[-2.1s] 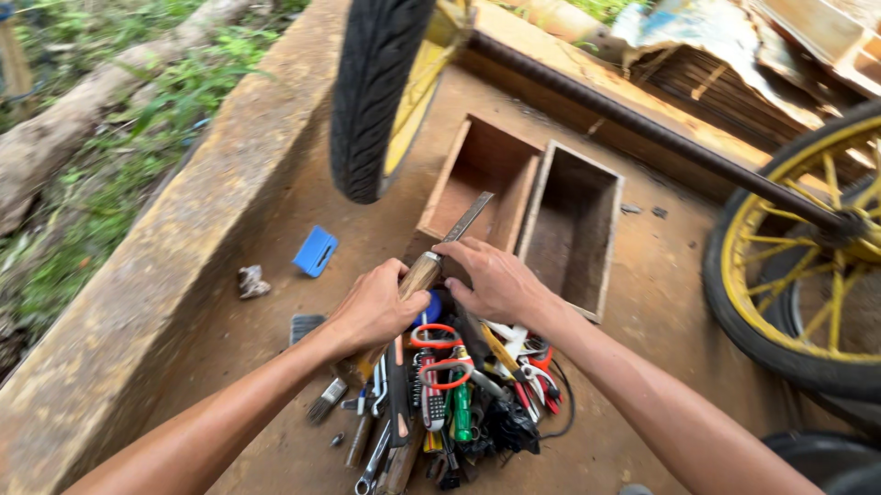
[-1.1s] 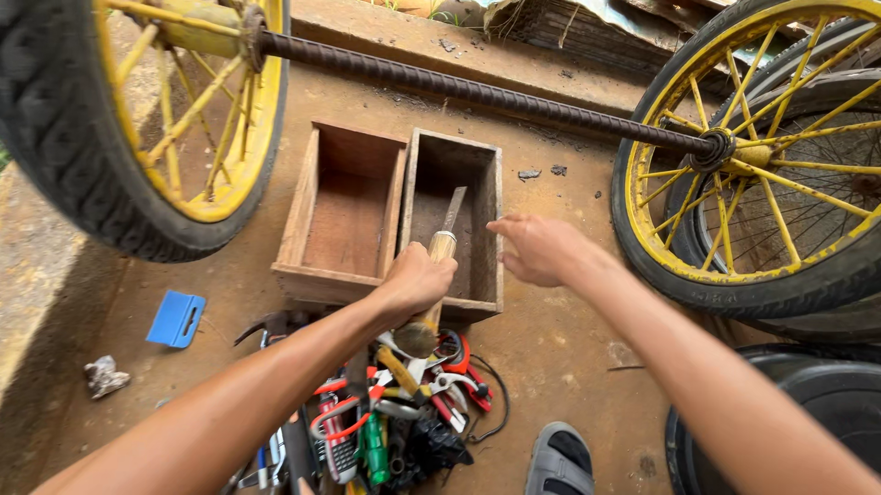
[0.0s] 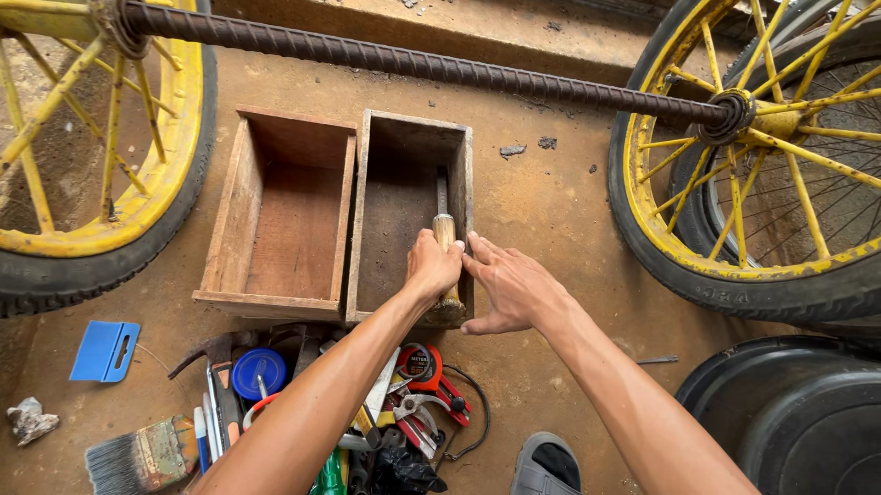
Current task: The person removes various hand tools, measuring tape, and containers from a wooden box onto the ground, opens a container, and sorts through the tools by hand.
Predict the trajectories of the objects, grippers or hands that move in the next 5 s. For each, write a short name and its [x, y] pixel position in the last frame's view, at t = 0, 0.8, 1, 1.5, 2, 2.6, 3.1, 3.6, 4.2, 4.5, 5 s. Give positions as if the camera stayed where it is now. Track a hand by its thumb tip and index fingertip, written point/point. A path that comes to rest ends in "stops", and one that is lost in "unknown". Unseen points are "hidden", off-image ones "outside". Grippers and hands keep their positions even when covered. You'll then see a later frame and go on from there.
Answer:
wood-handled chisel: [445, 237] [448, 239] [449, 243] [444, 264] stops
claw hammer with black and orange handle: [227, 406] [227, 406] [227, 406] [227, 406] [227, 406] [227, 406] [227, 406] [247, 459] [226, 452] [213, 448] [215, 424]
left hand: [460, 244]/[437, 241] [452, 245]/[446, 243] [447, 240]/[430, 228] [439, 232]/[426, 221] [331, 291]/[326, 279] [194, 412]/[189, 395] [212, 453]/[184, 436] [216, 459]/[191, 445] [190, 447]/[182, 429] [173, 450]/[165, 434] [160, 460]/[151, 433]
right hand: [468, 330]/[470, 247] [466, 322]/[474, 245] [469, 324]/[477, 247] [489, 296]/[472, 229] [403, 320]/[370, 268] [223, 437]/[211, 391] [236, 450]/[234, 405] [244, 442]/[237, 405] [235, 445]/[234, 408] [224, 452]/[227, 408] [179, 404]/[177, 387]

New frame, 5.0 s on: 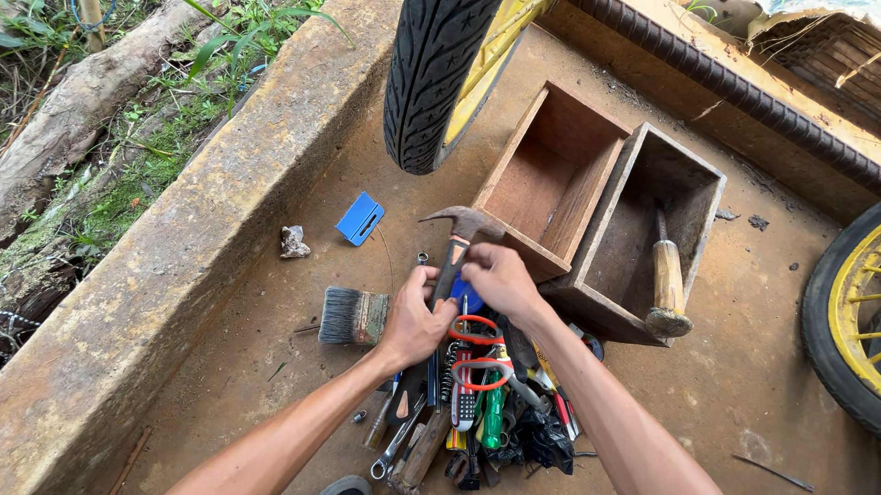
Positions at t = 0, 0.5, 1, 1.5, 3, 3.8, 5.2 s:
claw hammer with black and orange handle: [438, 302] [456, 286] [539, 255] [640, 222] [646, 231] [641, 230] [627, 229]
left hand: [452, 299]/[443, 278] [476, 283]/[469, 258] [519, 292]/[526, 290] [632, 253]/[615, 259] [608, 263]/[598, 264] [608, 260]/[602, 256] [605, 263]/[594, 260]
right hand: [465, 268]/[456, 257] [480, 236]/[473, 234] [582, 201]/[572, 202] [656, 205]/[644, 210] [647, 213]/[641, 221] [642, 215]/[633, 220] [618, 243]/[613, 243]

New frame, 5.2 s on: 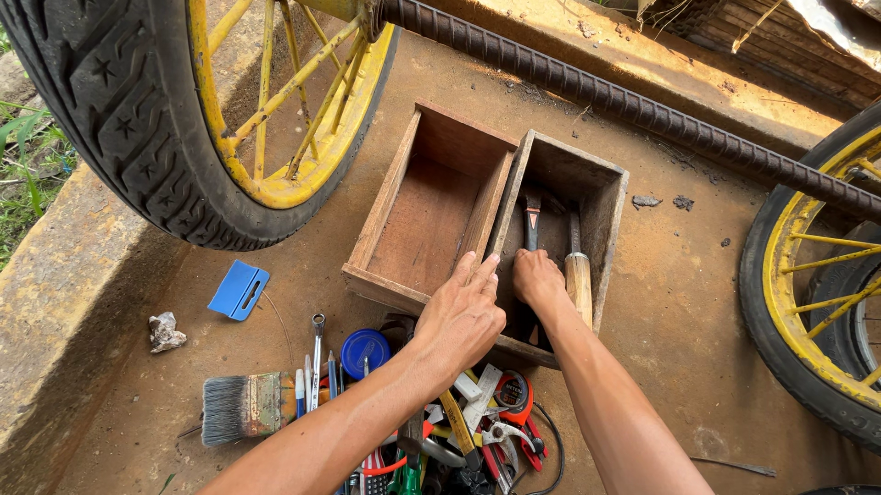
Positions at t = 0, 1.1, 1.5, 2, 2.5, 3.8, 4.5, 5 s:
claw hammer with black and orange handle: [531, 249] [528, 361] stops
rusty claw hammer with wooden handle: [412, 429] [412, 429] [412, 429] [410, 427] [406, 422] [377, 417] [360, 416] [367, 419]
left hand: [481, 321]/[473, 317] [424, 354]/[405, 348] [423, 357]/[397, 388] [431, 381]/[411, 409] [429, 401]/[416, 399] [407, 388]/[395, 401] [369, 408]/[367, 414] [365, 425]/[389, 401]
right hand: [526, 265]/[524, 263] [485, 325]/[479, 302] [450, 335]/[448, 325] [446, 336]/[425, 346] [435, 380]/[422, 356] [443, 368]/[445, 336] [442, 387]/[453, 368] [461, 392]/[483, 390]

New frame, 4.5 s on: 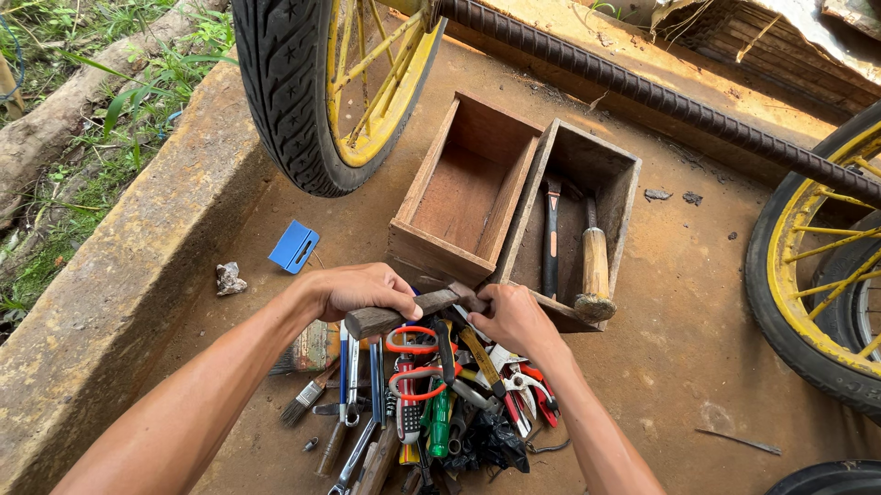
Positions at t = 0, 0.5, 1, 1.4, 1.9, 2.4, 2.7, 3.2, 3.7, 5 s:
rusty claw hammer with wooden handle: [413, 308] [423, 301] [447, 276] [466, 262] [496, 246] [525, 239] [536, 239] [535, 240] [554, 251] [560, 204]
left hand: [416, 313]/[412, 324] [417, 316]/[431, 313] [440, 301]/[460, 276] [457, 288]/[475, 258] [483, 287]/[482, 249] [519, 284]/[499, 249] [525, 285]/[508, 281] [534, 297]/[502, 287] [534, 280]/[521, 276] [522, 284]/[513, 254]
right hand: [473, 318]/[481, 305] [491, 315]/[509, 318] [518, 275]/[533, 261] [532, 249]/[549, 232] [503, 245]/[494, 251] [517, 248]/[511, 248] [531, 250]/[517, 249] [521, 253]/[519, 269] [544, 249]/[548, 252] [551, 201]/[568, 218]

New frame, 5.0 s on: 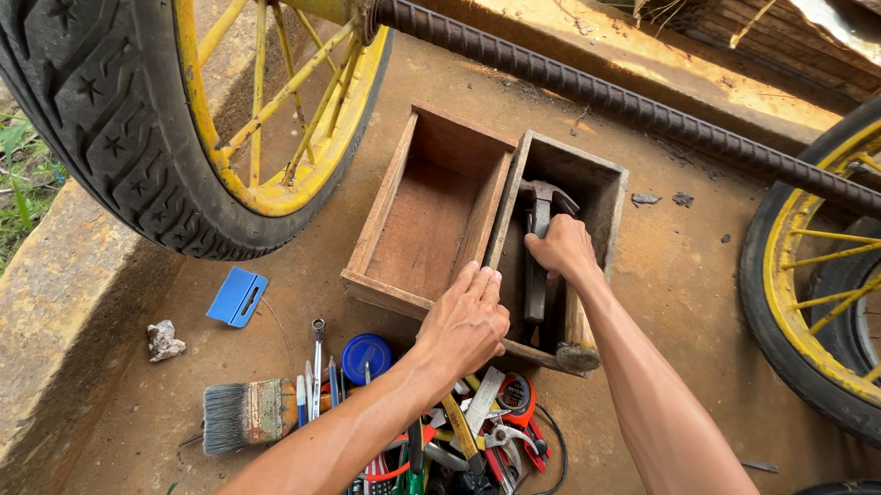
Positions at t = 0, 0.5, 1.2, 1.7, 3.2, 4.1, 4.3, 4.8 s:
left hand: [498, 350]/[486, 313] [497, 343]/[485, 309] [497, 343]/[488, 309] [498, 337]/[488, 309] [498, 347]/[483, 321] [410, 335]/[405, 312] [370, 362]/[371, 326] [280, 415]/[277, 377]
right hand: [529, 238]/[549, 257] [527, 238]/[543, 246] [523, 236]/[542, 235] [524, 237]/[541, 238] [530, 238]/[543, 230] [487, 318]/[486, 282] [435, 349]/[433, 312] [327, 390]/[332, 347]

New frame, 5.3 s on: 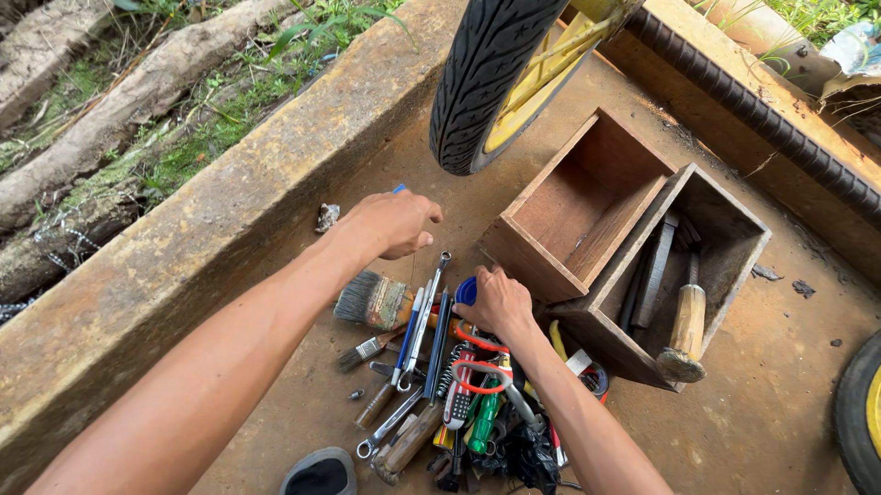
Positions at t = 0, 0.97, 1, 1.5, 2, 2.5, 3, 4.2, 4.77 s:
small round jar: [469, 294] [467, 265] [468, 264] [466, 245] [473, 236] [472, 247] [473, 250] [479, 246] [480, 249]
blue jar lid: [468, 292] [473, 269] [473, 268] [481, 245] [488, 234] [487, 245] [489, 252] [515, 253] [536, 264]
left hand: [427, 243]/[436, 219] [429, 273]/[434, 248] [429, 273]/[434, 248] [439, 273]/[458, 215] [467, 271]/[477, 210] [468, 285]/[478, 228] [473, 288]/[485, 228] [469, 282]/[488, 220] [468, 283]/[490, 225]
right hand: [456, 311]/[485, 279] [462, 290]/[476, 245] [462, 288]/[476, 242] [469, 271]/[484, 216] [465, 261]/[491, 203] [470, 276]/[488, 211] [493, 291]/[470, 235] [505, 288]/[509, 220] [532, 301]/[552, 259]

